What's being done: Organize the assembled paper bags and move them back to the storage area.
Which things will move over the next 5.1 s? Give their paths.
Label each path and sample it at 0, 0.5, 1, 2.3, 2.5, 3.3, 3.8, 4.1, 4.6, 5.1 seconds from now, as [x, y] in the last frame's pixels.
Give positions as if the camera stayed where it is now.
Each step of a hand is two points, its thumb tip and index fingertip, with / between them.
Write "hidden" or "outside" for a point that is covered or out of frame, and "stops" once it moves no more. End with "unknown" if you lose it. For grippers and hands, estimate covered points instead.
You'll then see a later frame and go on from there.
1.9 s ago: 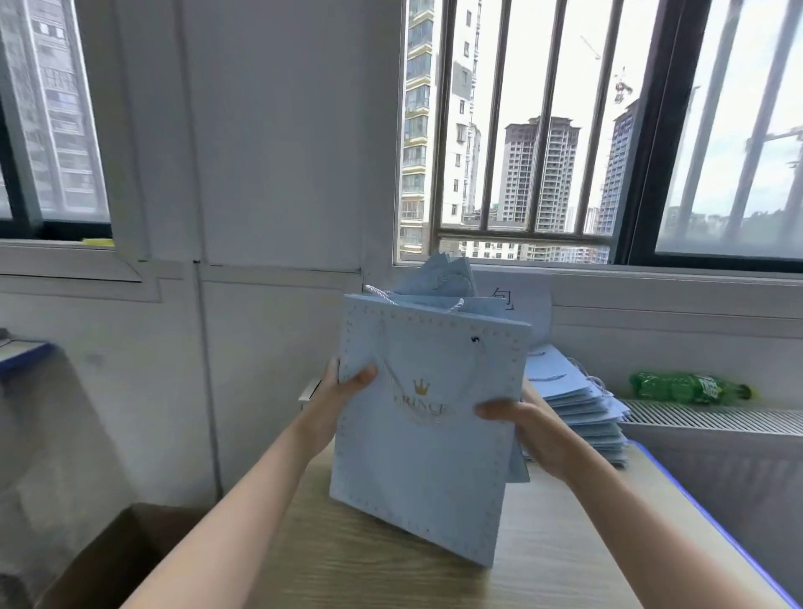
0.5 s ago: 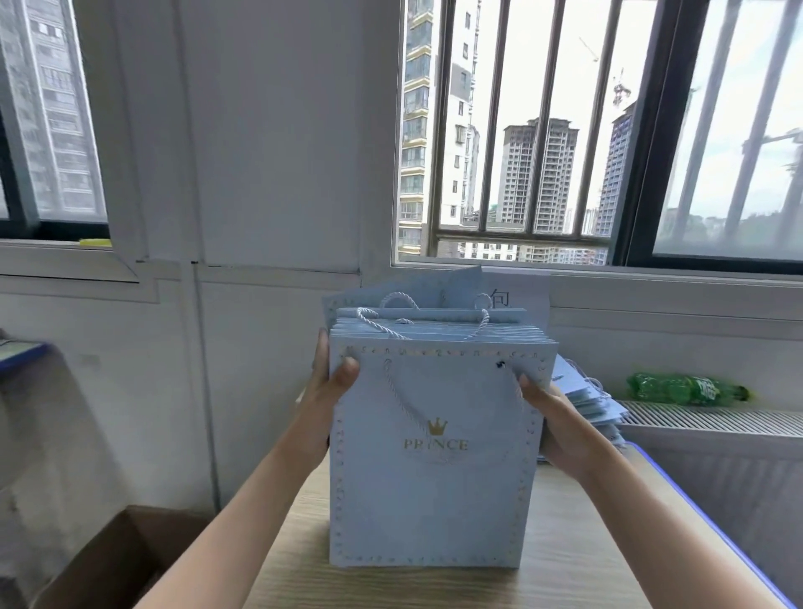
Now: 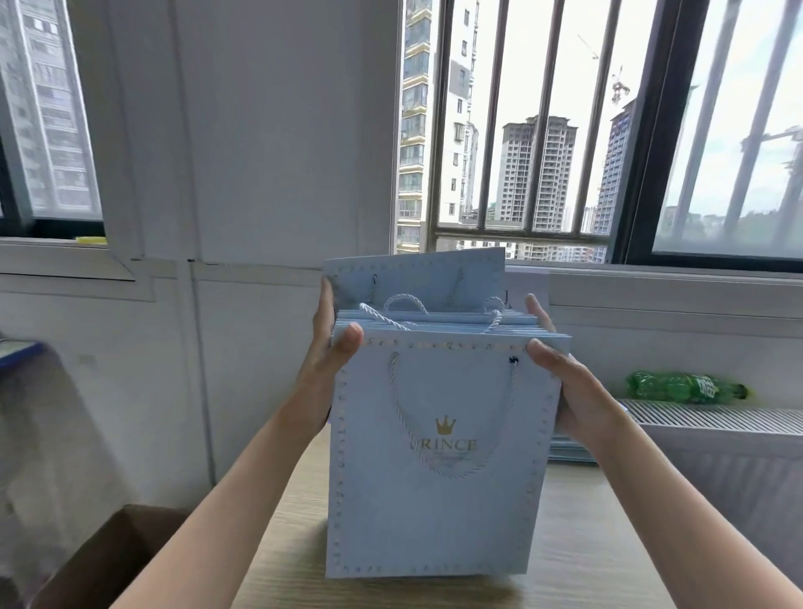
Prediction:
stack of light blue paper bags: [442, 439] [437, 460] [430, 455] [448, 468] stops
left hand: [363, 329]/[331, 275] [339, 286]/[350, 298] [354, 285]/[364, 288] [349, 356]/[391, 368] [357, 339]/[357, 318] [390, 337]/[408, 369] [409, 341]/[430, 296] [415, 353]/[422, 316] [405, 349]/[398, 329] [406, 344]/[381, 299]
right hand: [533, 363]/[518, 293] [512, 408]/[494, 350] [493, 388]/[492, 344] [506, 394]/[487, 360] [510, 388]/[498, 358] [517, 384]/[507, 344] [524, 385]/[510, 351] [515, 382]/[510, 354] [520, 386]/[509, 351] [527, 390]/[504, 351]

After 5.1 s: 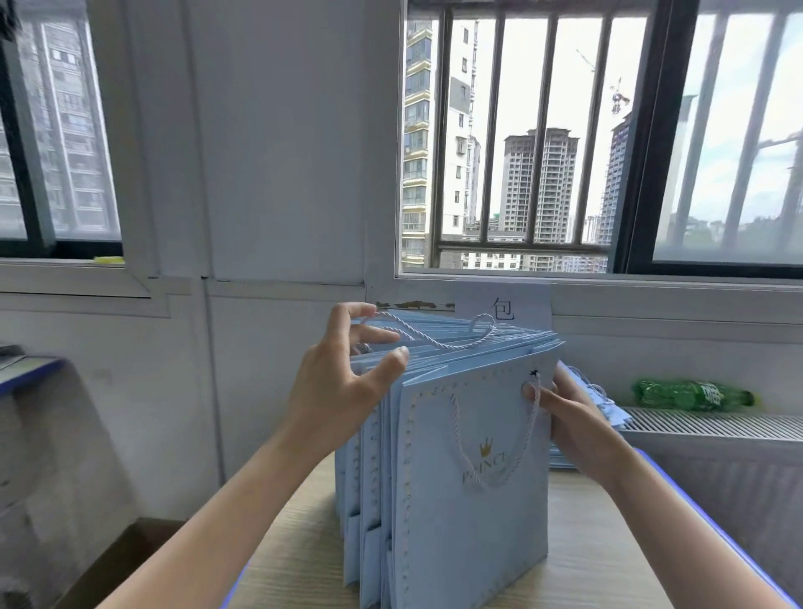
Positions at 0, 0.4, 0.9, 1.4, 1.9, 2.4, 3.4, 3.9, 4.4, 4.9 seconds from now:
stack of light blue paper bags: [454, 467] [447, 468] [439, 469] [439, 467] [435, 465] [440, 462] [441, 462] [453, 472] [456, 473] [452, 448]
left hand: [411, 354]/[387, 312] [395, 349]/[391, 309] [401, 356]/[393, 293] [384, 350]/[380, 313] [325, 384]/[323, 409] [337, 352]/[325, 360] [330, 381]/[331, 382] [335, 362]/[382, 363] [396, 430]/[385, 391] [406, 445]/[386, 396]
right hand: [526, 396]/[505, 360] [511, 412]/[491, 381] [512, 406]/[490, 374] [510, 406]/[487, 370] [507, 407]/[487, 369] [519, 412]/[494, 373] [510, 407]/[490, 373] [500, 405]/[502, 355] [518, 426]/[488, 381] [508, 434]/[496, 383]

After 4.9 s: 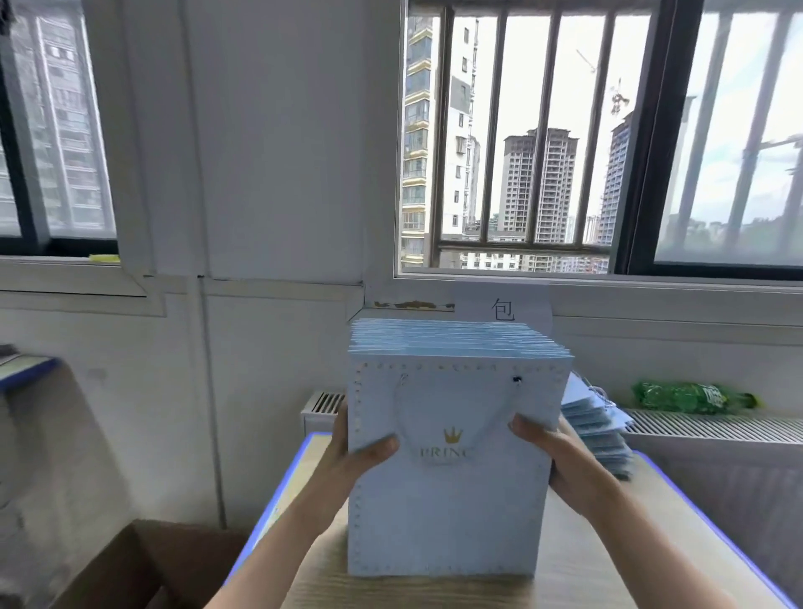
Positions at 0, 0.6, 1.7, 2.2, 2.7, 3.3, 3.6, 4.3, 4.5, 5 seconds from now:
stack of light blue paper bags: [452, 452] [335, 495] [304, 475] stops
stack of light blue paper bags: [595, 424] [595, 424] [595, 424] [622, 401] [566, 371] [722, 453] hidden outside outside [748, 522]
left hand: [405, 450]/[385, 399] [309, 456]/[283, 483] [516, 461]/[491, 399] [478, 453]/[494, 408] [521, 441]/[514, 407] [511, 376]/[495, 366] [507, 426]/[520, 399] [482, 355]/[485, 318] [500, 364]/[479, 317] [571, 430]/[597, 403]
right hand: [511, 440]/[498, 387] [388, 457]/[392, 457] [581, 470]/[581, 474] [565, 469]/[567, 477] [528, 407]/[549, 426] [630, 454]/[620, 400] [688, 487]/[622, 416] [689, 484]/[625, 416] [653, 454]/[619, 408] [665, 450]/[624, 397]

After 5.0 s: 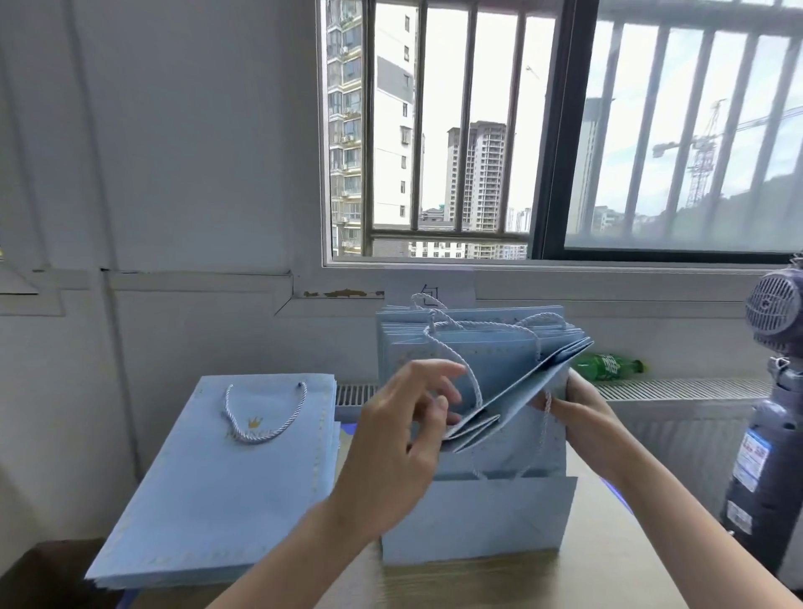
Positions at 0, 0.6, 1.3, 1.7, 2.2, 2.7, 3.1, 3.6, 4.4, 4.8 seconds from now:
left hand: [450, 395]/[473, 370] [461, 403]/[512, 319] [431, 387]/[382, 350] [395, 395]/[443, 378] [487, 396]/[485, 366] [481, 391]/[480, 416] [416, 400]/[399, 435] [378, 337]/[373, 353] [389, 354]/[399, 419] [383, 359]/[397, 363]
right hand: [536, 407]/[515, 367] [539, 412]/[518, 372] [533, 405]/[519, 375] [532, 404]/[517, 370] [540, 409]/[521, 376] [532, 406]/[522, 377] [532, 403]/[522, 373] [530, 407]/[521, 372] [538, 410]/[521, 382] [537, 408]/[521, 381]

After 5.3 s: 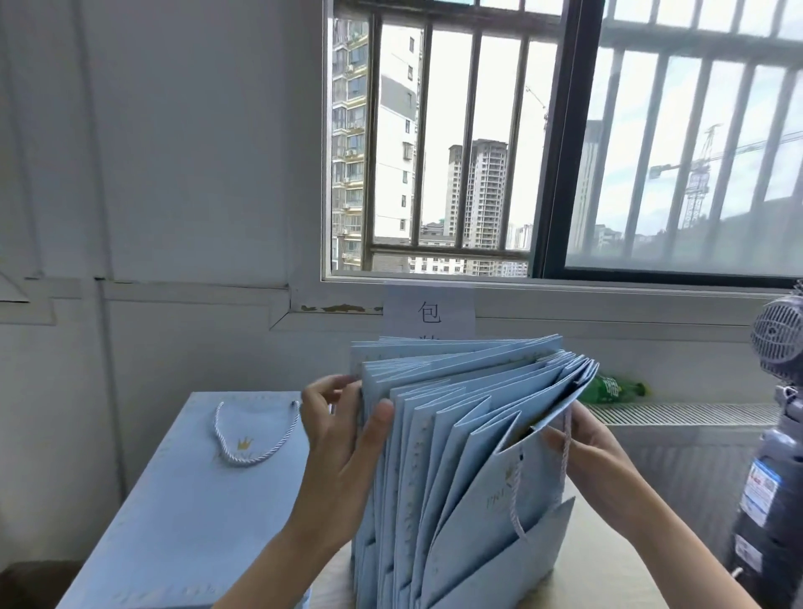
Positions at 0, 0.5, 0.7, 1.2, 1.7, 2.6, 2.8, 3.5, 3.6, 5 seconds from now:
stack of light blue paper bags: [470, 477] [471, 486] [476, 485] [471, 468] [467, 461] [474, 459] [473, 459] [450, 450] [448, 483] outside
left hand: [389, 400]/[398, 391] [443, 503]/[365, 386] [426, 466]/[397, 397] [428, 467]/[406, 412] [413, 318]/[424, 277] [419, 455]/[406, 417] [412, 454]/[396, 426] [399, 430]/[382, 449] [393, 448]/[388, 447] outside
right hand: [538, 435]/[523, 405] [540, 442]/[520, 405] [553, 483]/[511, 426] [528, 494]/[506, 437] [529, 476]/[519, 405] [523, 482]/[514, 432] [514, 484]/[517, 439] [490, 441]/[497, 438] [481, 461]/[490, 470] outside

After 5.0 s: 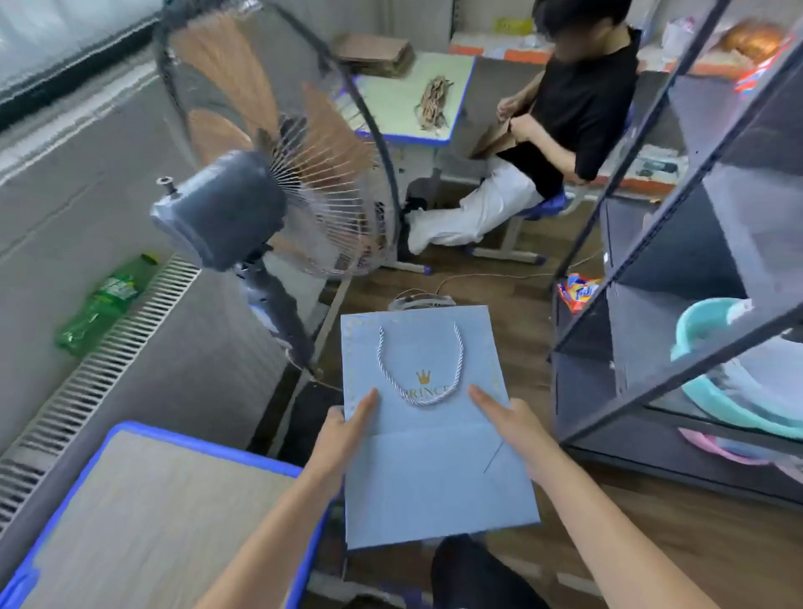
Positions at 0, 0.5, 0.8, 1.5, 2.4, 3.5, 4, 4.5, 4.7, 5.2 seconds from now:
stack of light blue paper bags: [432, 421] [624, 458] [706, 526] outside outside hidden hidden hidden hidden hidden
left hand: [382, 385]/[377, 404] [617, 392]/[593, 411] [736, 451]/[678, 455] outside outside unknown
right hand: [464, 388]/[462, 400] [689, 459]/[669, 466] [794, 555]/[781, 554] outside outside unknown

